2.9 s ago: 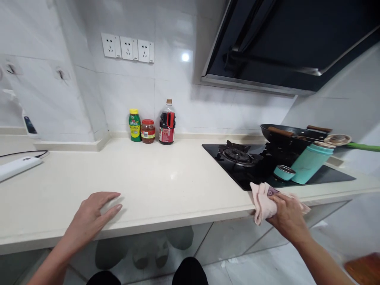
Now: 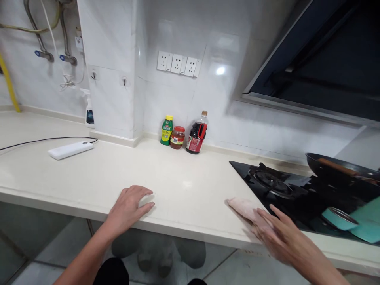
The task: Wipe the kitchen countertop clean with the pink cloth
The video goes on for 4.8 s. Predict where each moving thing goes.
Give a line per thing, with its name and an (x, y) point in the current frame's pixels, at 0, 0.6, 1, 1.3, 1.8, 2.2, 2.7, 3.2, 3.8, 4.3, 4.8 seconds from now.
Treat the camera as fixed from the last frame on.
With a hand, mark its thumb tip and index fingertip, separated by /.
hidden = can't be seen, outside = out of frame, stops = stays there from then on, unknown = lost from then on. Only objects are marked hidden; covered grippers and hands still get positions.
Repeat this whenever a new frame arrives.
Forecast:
pink cloth: (241, 192) (232, 180) (166, 179) (179, 195) (231, 200) (255, 210) (227, 168) (169, 168) (229, 174) (183, 155) (182, 155)
left hand: (152, 203)/(152, 195) (152, 203)/(153, 195) (152, 200)/(151, 195) (150, 198)/(148, 193) (152, 203)/(151, 196) (150, 185)/(150, 177) (157, 180)/(158, 175) (156, 171)/(156, 168) (154, 174)/(155, 174) (147, 160)/(150, 161) (136, 151)/(140, 149)

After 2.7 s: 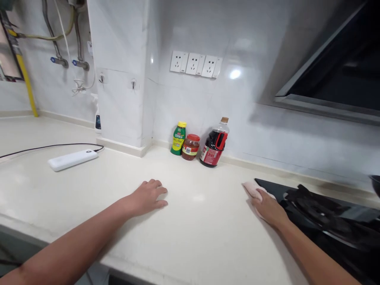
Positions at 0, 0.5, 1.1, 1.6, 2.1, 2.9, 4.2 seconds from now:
pink cloth: (256, 191) (181, 186) (257, 197) (197, 168) (195, 168) (192, 168) (277, 229)
left hand: (165, 203)/(167, 195) (165, 192)/(165, 187) (162, 195)/(164, 194) (154, 177)/(158, 178) (142, 165)/(147, 163) (141, 165)/(146, 168) (150, 174)/(151, 180)
right hand: (245, 196)/(246, 190) (190, 202)/(191, 192) (257, 205)/(256, 197) (196, 174)/(197, 168) unknown

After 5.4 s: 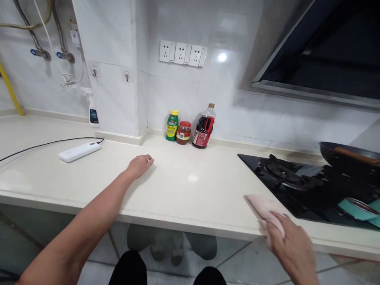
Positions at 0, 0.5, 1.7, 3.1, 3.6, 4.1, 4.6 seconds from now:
pink cloth: (268, 212) (154, 216) (333, 241) (131, 209) (151, 215) (149, 220) (122, 203)
left hand: (152, 161)/(153, 163) (141, 182)/(142, 182) (133, 182)/(131, 182) (110, 218)/(109, 207) (157, 225)/(162, 205) (144, 200)/(146, 197) (105, 171)/(104, 174)
right hand: (238, 216)/(247, 204) (157, 245)/(143, 225) (323, 247)/(331, 242) (171, 210)/(168, 196) (220, 202)/(215, 197) stops

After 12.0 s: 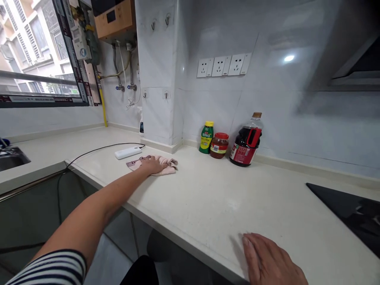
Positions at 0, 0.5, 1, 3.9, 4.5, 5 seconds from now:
pink cloth: (154, 165) (232, 200) (151, 182) (212, 238) (185, 234) (238, 257)
left hand: (172, 163)/(165, 157) (247, 210)/(237, 189) (160, 184)/(160, 174) (232, 283)/(239, 251) (168, 191)/(170, 190) (176, 217)/(179, 207)

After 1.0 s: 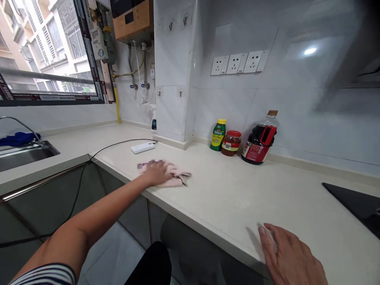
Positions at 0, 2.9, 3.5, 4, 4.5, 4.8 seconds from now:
pink cloth: (166, 174) (226, 224) (201, 220) (249, 243) (274, 251) (211, 221)
left hand: (175, 176)/(174, 168) (246, 261)/(252, 235) (184, 181)/(185, 181) (193, 205)/(194, 197) (196, 205)/(197, 195) (193, 194)/(195, 191)

